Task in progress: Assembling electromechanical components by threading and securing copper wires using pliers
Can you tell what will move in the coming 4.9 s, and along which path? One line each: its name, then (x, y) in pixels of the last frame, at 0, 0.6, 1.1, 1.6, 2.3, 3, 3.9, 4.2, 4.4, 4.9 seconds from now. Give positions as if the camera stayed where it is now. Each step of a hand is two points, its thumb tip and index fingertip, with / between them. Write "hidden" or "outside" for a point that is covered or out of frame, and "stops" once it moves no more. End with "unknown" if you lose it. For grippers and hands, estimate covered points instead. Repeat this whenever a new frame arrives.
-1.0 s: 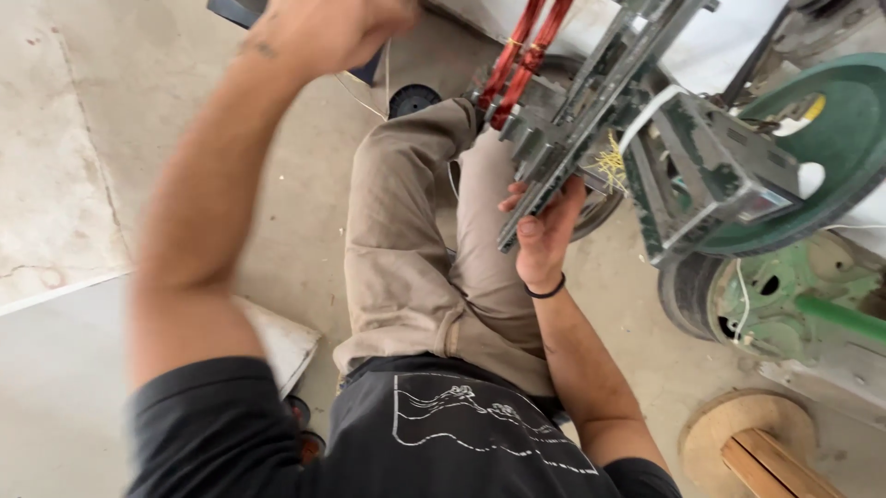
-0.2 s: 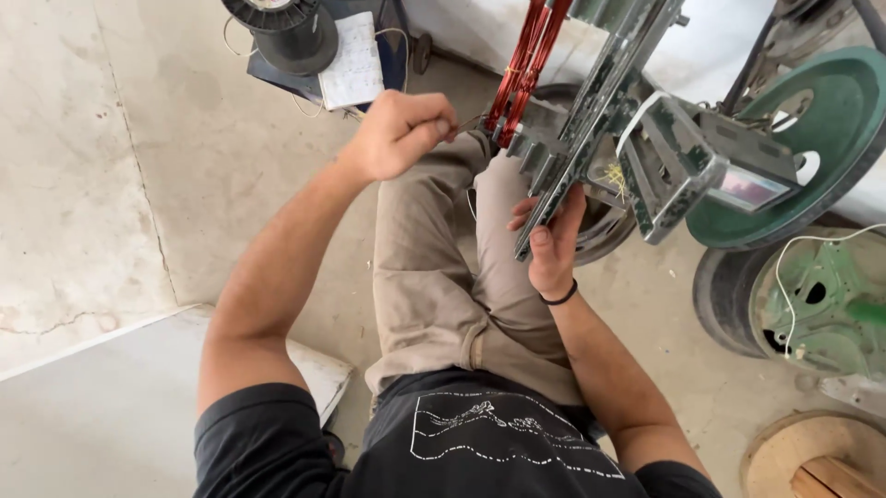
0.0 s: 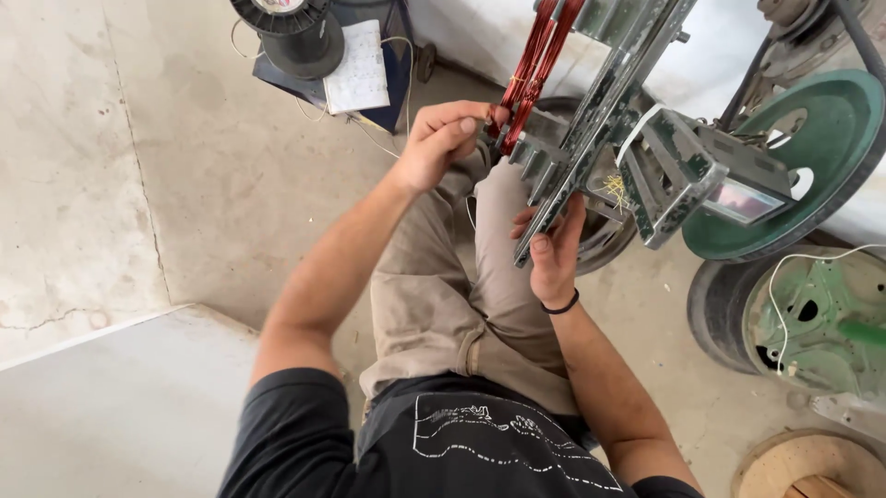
grey metal coil winding frame: (588, 122) (590, 130) (582, 143) (591, 130) (591, 130) (591, 130) (604, 140) (597, 142) (594, 135) (590, 126)
red copper wire coils: (536, 69) (533, 72) (508, 76) (512, 66) (525, 87) stops
silver wrench: hidden hidden hidden hidden (665, 171) (670, 198) (639, 226) hidden hidden hidden
left hand: (469, 128)/(495, 117) (449, 74)/(514, 101) (467, 87)/(471, 94) (498, 88)/(492, 94) (511, 118)/(508, 74) (532, 127)/(505, 64) (588, 227)/(548, 157) (582, 237)/(583, 192) (565, 223)/(572, 180) (568, 205)/(562, 194)
right hand: (538, 237)/(570, 184) (547, 238)/(541, 194) (547, 224)/(538, 196) (642, 198)/(672, 187) (649, 185)/(672, 176) (670, 226)/(659, 226) (610, 266)/(618, 258) (604, 264)/(600, 224) (598, 265)/(584, 239) (584, 255)/(572, 260)

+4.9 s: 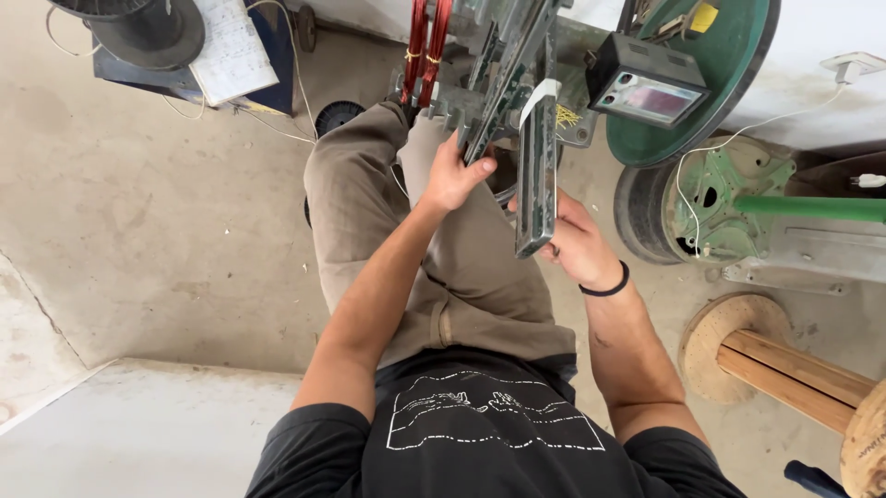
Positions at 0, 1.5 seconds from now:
left hand: (501, 164)/(491, 153) (487, 138)/(480, 141)
right hand: (532, 216)/(522, 224) (511, 143)/(513, 143)

